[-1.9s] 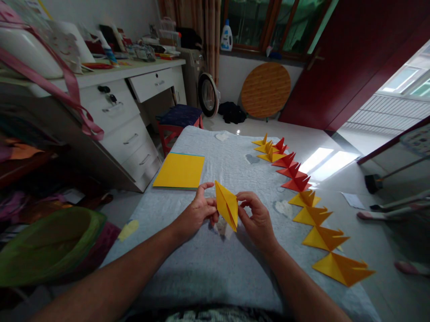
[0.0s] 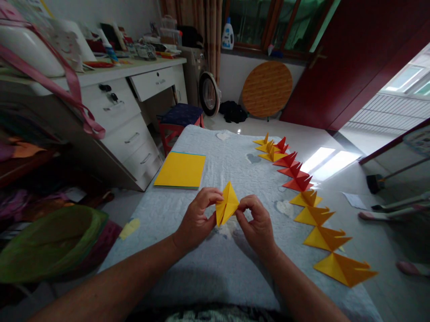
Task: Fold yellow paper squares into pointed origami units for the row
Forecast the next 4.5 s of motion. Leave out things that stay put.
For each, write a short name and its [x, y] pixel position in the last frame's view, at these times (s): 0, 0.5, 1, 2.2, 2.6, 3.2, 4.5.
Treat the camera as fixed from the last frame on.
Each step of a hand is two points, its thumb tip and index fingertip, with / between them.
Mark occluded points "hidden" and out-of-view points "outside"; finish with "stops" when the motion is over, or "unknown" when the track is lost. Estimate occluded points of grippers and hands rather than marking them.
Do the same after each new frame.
left hand: [223, 211]/[224, 202] [226, 212]/[226, 204] [226, 211]/[225, 213] [229, 212]/[232, 209] [231, 211]/[228, 206] [230, 204]/[231, 202] [225, 213]/[227, 196]
right hand: [238, 209]/[239, 212] [237, 207]/[240, 208] [233, 212]/[234, 213] [233, 206]/[233, 206] [229, 212]/[230, 208] [231, 210]/[229, 210] [224, 214]/[227, 208]

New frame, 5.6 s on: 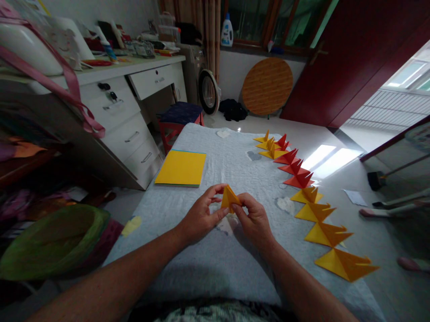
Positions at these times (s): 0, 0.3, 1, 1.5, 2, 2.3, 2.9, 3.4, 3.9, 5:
folded yellow origami unit: [229, 198] [231, 200] [229, 207] [228, 213] [231, 218] [231, 220] [227, 207] [230, 212] [226, 204] [229, 219]
left hand: [230, 209]/[230, 188] [229, 212]/[231, 190] [233, 211]/[230, 208] [233, 211]/[224, 212] [235, 217]/[228, 225] [234, 221]/[226, 228] [234, 211]/[231, 213] [237, 217]/[234, 219] [226, 202]/[229, 200] [236, 213]/[233, 219]
right hand: [234, 205]/[231, 209] [230, 206]/[229, 208] [230, 204]/[230, 213] [229, 205]/[227, 207] [228, 209]/[231, 210] [236, 201]/[238, 208] [234, 201]/[233, 209] [243, 193]/[244, 200] [234, 208]/[223, 205] [234, 201]/[236, 209]

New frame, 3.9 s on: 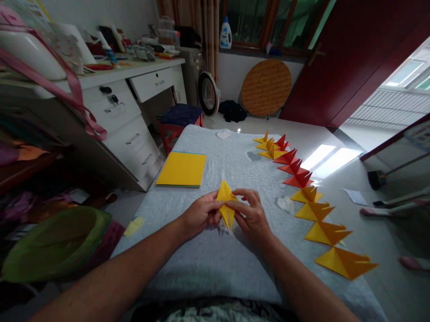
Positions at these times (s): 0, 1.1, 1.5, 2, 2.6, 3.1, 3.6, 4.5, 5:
folded yellow origami unit: [226, 204] [230, 219] [231, 222] [230, 221] [232, 224] [227, 205] [226, 214] stops
left hand: [226, 201]/[229, 200] [237, 213]/[233, 219] [238, 218]/[236, 220] [236, 211]/[228, 224] [237, 216]/[227, 228] [226, 198]/[223, 190] [222, 207]/[225, 208] [221, 207]/[221, 212] [219, 204]/[217, 209]
right hand: [234, 208]/[223, 204] [235, 201]/[236, 208] [242, 198]/[241, 200] [232, 204]/[234, 211] [248, 191]/[246, 196] [232, 204]/[236, 195] [236, 207]/[228, 209] [233, 210]/[227, 208] [231, 204]/[230, 210]

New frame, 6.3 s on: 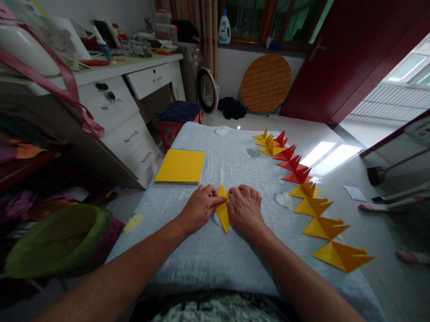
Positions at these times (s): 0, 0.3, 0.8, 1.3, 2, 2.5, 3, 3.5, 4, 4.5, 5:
folded yellow origami unit: [223, 208] [224, 209] [223, 207] [223, 207] [225, 205] [219, 200] [222, 205] [227, 206] [229, 196] stops
left hand: [219, 204]/[228, 202] [218, 203]/[227, 194] [220, 207]/[224, 207] [214, 212]/[217, 210] [214, 205]/[218, 209] [223, 190]/[222, 193] [225, 194]/[220, 180] [217, 209]/[228, 203] [222, 199]/[221, 201] [223, 197]/[219, 200] [225, 201]/[234, 195]
right hand: [229, 201]/[229, 194] [236, 202]/[233, 189] [231, 209]/[222, 211] [235, 209]/[223, 210] [228, 203]/[229, 202] [224, 216]/[221, 191] [233, 207]/[220, 204] [233, 205]/[225, 204] [235, 200]/[233, 202] [237, 198]/[236, 205] [234, 197]/[236, 204]

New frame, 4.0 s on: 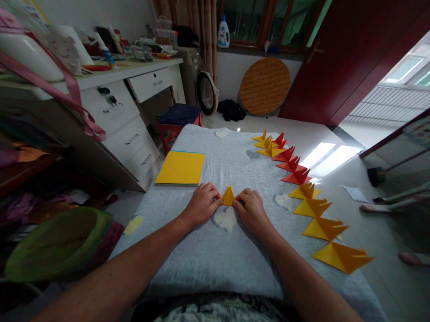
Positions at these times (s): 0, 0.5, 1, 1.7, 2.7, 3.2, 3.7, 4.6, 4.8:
left hand: [222, 201]/[221, 203] [223, 199]/[219, 202] [225, 203]/[234, 196] [227, 207]/[233, 201] [229, 209]/[235, 201] [228, 207]/[233, 202] [229, 210]/[234, 204] [230, 209]/[234, 206] [230, 210]/[236, 203]
right hand: [235, 201]/[233, 204] [237, 199]/[236, 206] [234, 198]/[236, 206] [237, 198]/[235, 203] [237, 200]/[228, 197] [238, 201]/[229, 198] [239, 201]/[231, 193] [235, 200]/[229, 196] [236, 201]/[229, 196]

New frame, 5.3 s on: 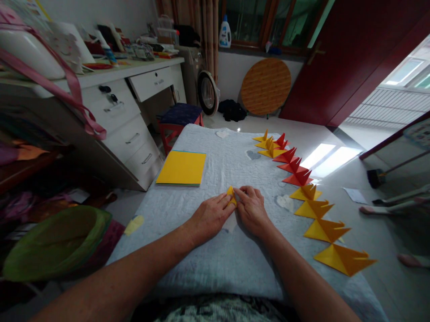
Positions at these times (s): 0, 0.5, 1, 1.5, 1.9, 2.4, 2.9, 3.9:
folded yellow origami unit: [231, 195] [231, 195] [230, 196] [231, 197] [231, 196] [231, 196] [229, 198] [229, 210]
left hand: [230, 211]/[235, 205] [231, 211]/[236, 206] [230, 211]/[236, 204] [230, 212]/[234, 207] [230, 211]/[236, 206] [230, 212]/[236, 208] [222, 196]/[228, 195] [225, 210]/[228, 198]
right hand: [240, 201]/[231, 192] [241, 201]/[231, 193] [240, 203]/[228, 196] [238, 200]/[228, 189] [241, 199]/[230, 192] [240, 195]/[236, 184] [242, 196]/[237, 196] [238, 207]/[234, 201]

